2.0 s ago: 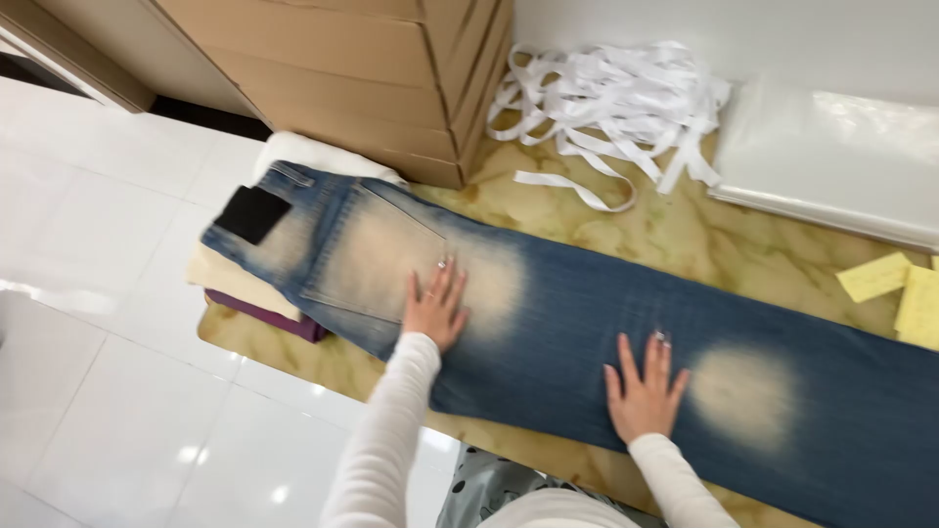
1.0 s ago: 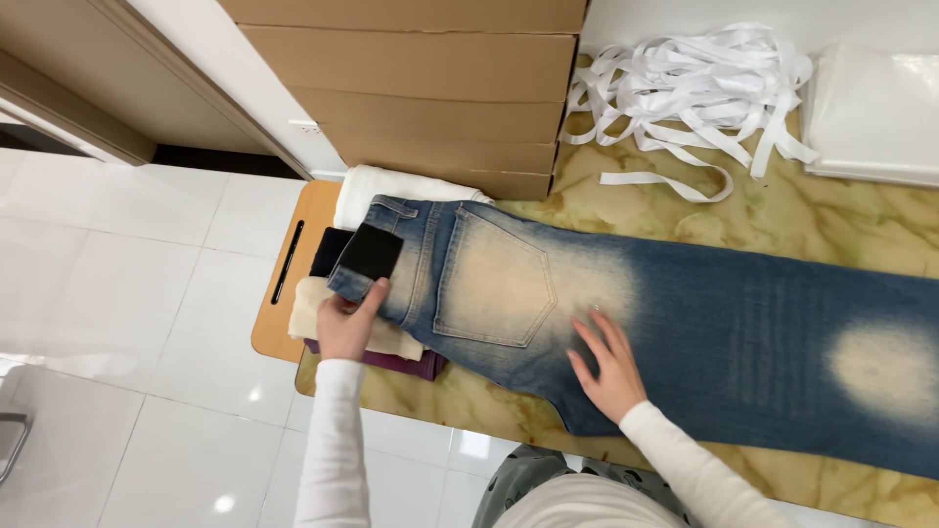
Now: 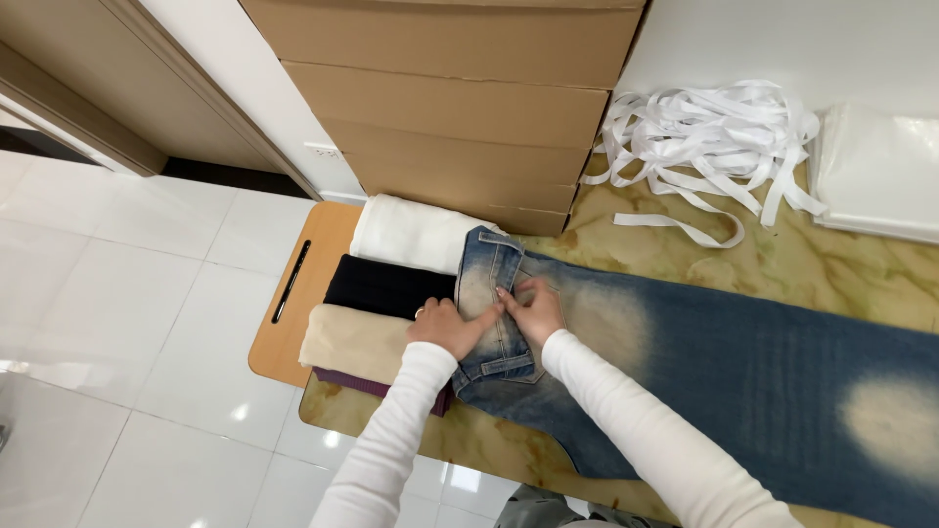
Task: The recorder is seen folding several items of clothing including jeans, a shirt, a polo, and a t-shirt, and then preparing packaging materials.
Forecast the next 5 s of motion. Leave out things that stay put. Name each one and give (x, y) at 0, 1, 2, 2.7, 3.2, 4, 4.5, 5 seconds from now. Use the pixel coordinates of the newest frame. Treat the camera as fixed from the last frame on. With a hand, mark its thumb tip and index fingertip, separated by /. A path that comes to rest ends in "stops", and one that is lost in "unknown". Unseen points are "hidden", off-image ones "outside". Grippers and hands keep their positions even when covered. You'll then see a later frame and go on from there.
faded blue jeans: (675, 374) (704, 382) (703, 375) (725, 374) (751, 382) (744, 390) stops
left hand: (497, 308)/(445, 311) (530, 349)/(491, 318) (552, 364)/(545, 314) (603, 433)/(582, 373) (579, 330)/(553, 297) (615, 345)/(566, 303) (648, 367)/(601, 314) (570, 363)/(545, 350)
right hand: (502, 287)/(519, 284) (553, 281)/(536, 297) (550, 304)/(562, 288) (564, 312)/(588, 289) (622, 349)/(613, 356) (596, 383)/(582, 386) (670, 348)/(656, 339) (640, 329)/(647, 333)

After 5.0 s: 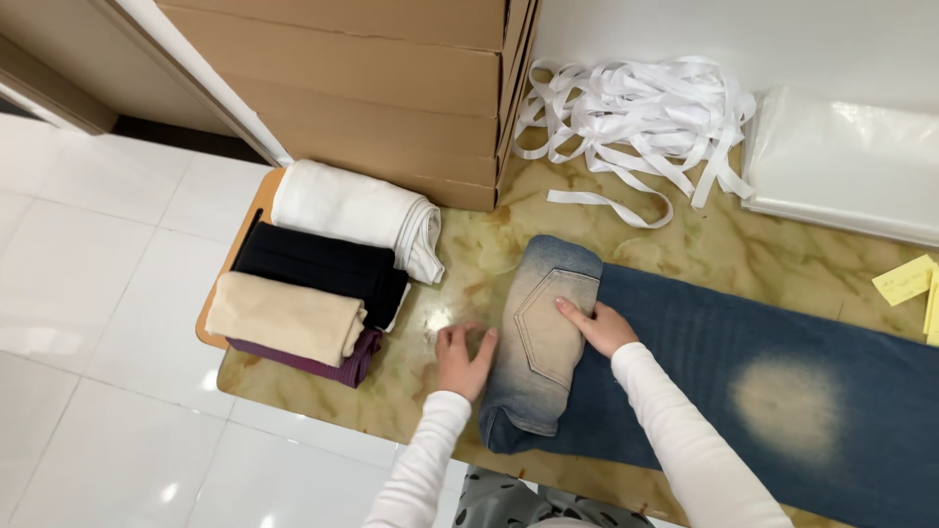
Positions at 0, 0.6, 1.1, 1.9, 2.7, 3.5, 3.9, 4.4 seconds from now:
faded blue jeans: (682, 374) (741, 372) (755, 374) (784, 386) (724, 392) (745, 393) (736, 387) (723, 388)
left hand: (494, 335)/(474, 322) (610, 371)/(572, 315) (670, 369)/(633, 317) (603, 343)/(582, 334) (620, 368)/(561, 368) (688, 398)/(682, 377) (681, 356)/(635, 298) (692, 351)/(632, 273)
right hand: (561, 304)/(575, 309) (615, 299)/(612, 297) (653, 309)/(658, 300) (681, 313)/(678, 332) (632, 354)/(634, 325) (703, 352)/(701, 338) (693, 392)/(675, 404) (667, 395)/(644, 407)

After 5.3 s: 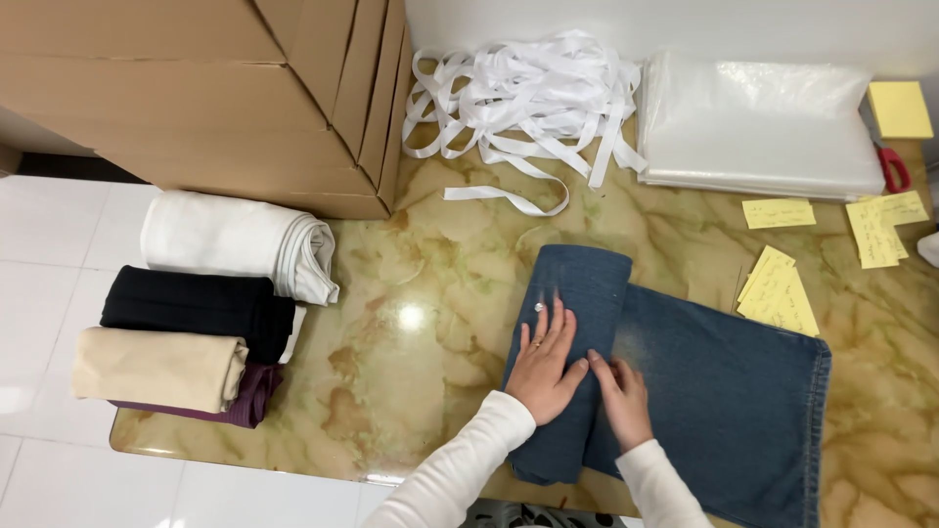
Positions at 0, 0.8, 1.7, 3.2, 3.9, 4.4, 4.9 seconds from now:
faded blue jeans: (631, 378) (687, 407) (719, 437) (837, 468) (461, 357) (217, 232) (188, 223)
left hand: (585, 361)/(563, 309) (684, 412)/(674, 337) (650, 389)/(644, 373) (845, 470)/(782, 417) (411, 380)/(426, 357) (172, 232)/(228, 224) (141, 240)/(80, 217)
right hand: (596, 357)/(603, 355) (681, 388)/(697, 361) (728, 467)/(775, 438) (874, 510)/(847, 488) (471, 379)/(455, 316) (195, 223)/(202, 172) (221, 218)/(205, 175)

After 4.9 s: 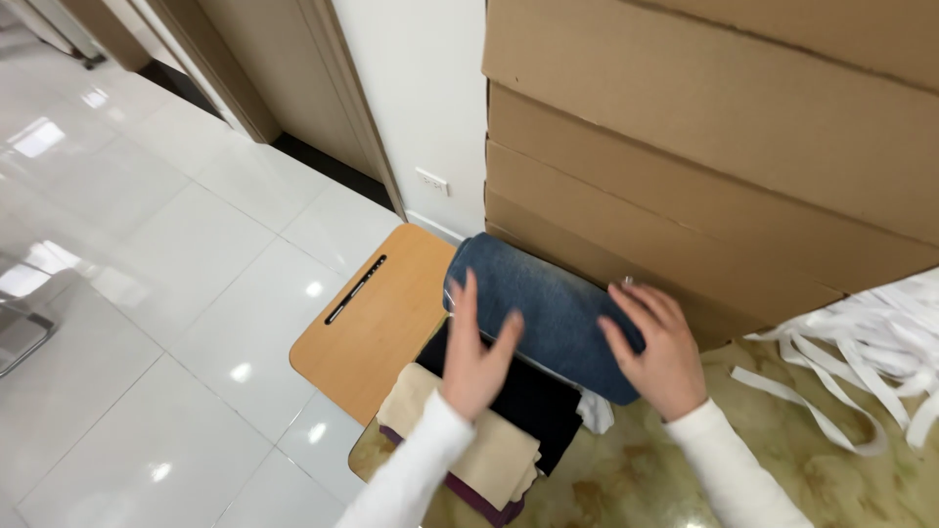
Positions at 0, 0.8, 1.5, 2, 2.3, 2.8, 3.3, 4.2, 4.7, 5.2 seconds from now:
faded blue jeans: (546, 315) (553, 335) stops
left hand: (518, 320)/(468, 271) (539, 350)/(530, 312) outside outside outside outside unknown
right hand: (596, 334)/(607, 293) (774, 443)/(761, 414) outside unknown

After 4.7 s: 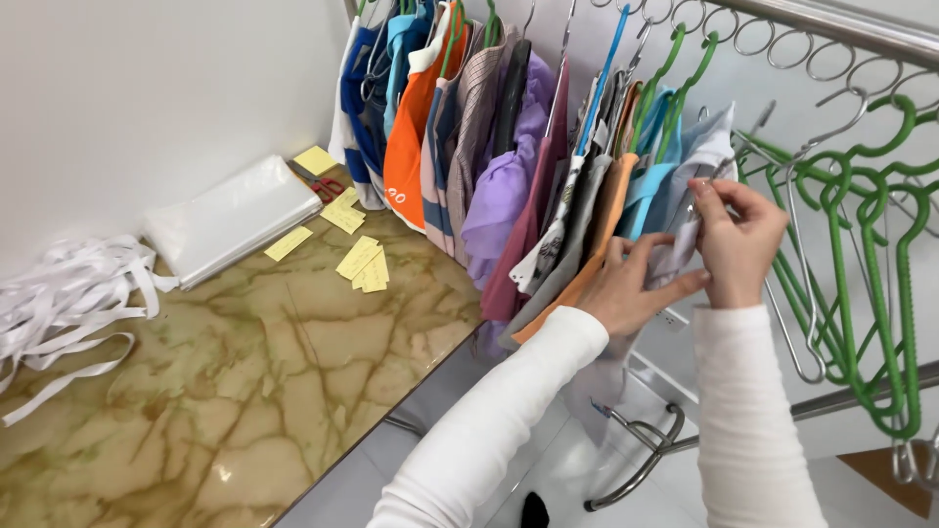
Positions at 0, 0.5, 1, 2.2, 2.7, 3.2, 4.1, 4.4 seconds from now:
white long-sleeved shirt: (668, 279) (643, 366) (654, 359) (530, 393) (384, 481) outside (344, 515) (325, 473)
silver metal hanger: (712, 183) (679, 222) (680, 218) (725, 200) hidden hidden hidden hidden
left hand: (699, 281)/(661, 232) (663, 397)/(645, 379) (704, 332)/(668, 331) (530, 341)/(522, 341) (315, 501)/(308, 512) outside outside outside/(310, 501)
right hand: (705, 186)/(700, 185) (675, 215)/(679, 218) (676, 216)/(687, 217) (733, 179)/(779, 133) (388, 479)/(394, 464) outside outside outside

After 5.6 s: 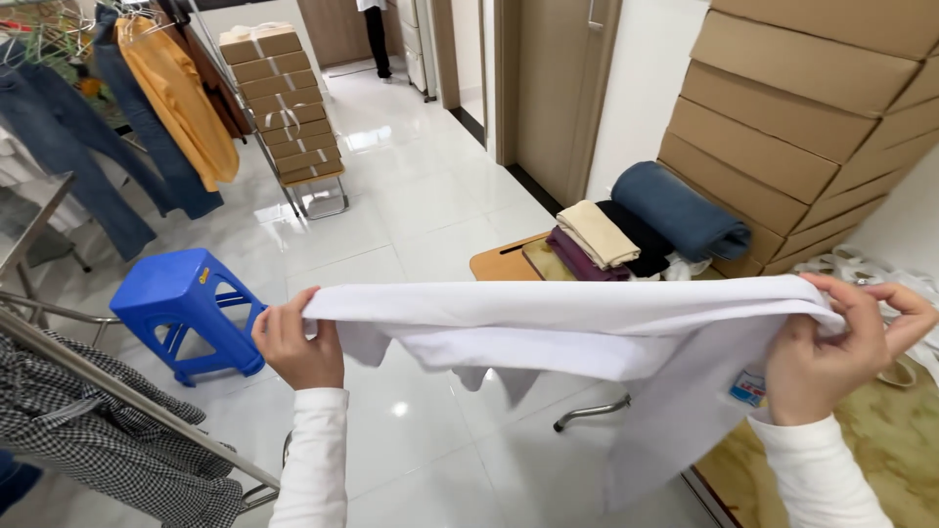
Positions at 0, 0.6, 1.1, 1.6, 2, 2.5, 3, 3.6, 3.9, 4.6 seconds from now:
white long-sleeved shirt: (587, 340) (592, 431) outside outside outside outside (934, 489) (901, 505) outside outside
left hand: (328, 302)/(320, 291) (409, 294)/(414, 281) (620, 315)/(633, 306) (858, 246)/(823, 244) (824, 328)/(804, 325) (902, 395)/(878, 395) outside/(929, 394) (737, 419)/(718, 417) (646, 462)/(624, 452) (649, 432)/(635, 427)
right hand: (813, 314)/(804, 293) outside unknown

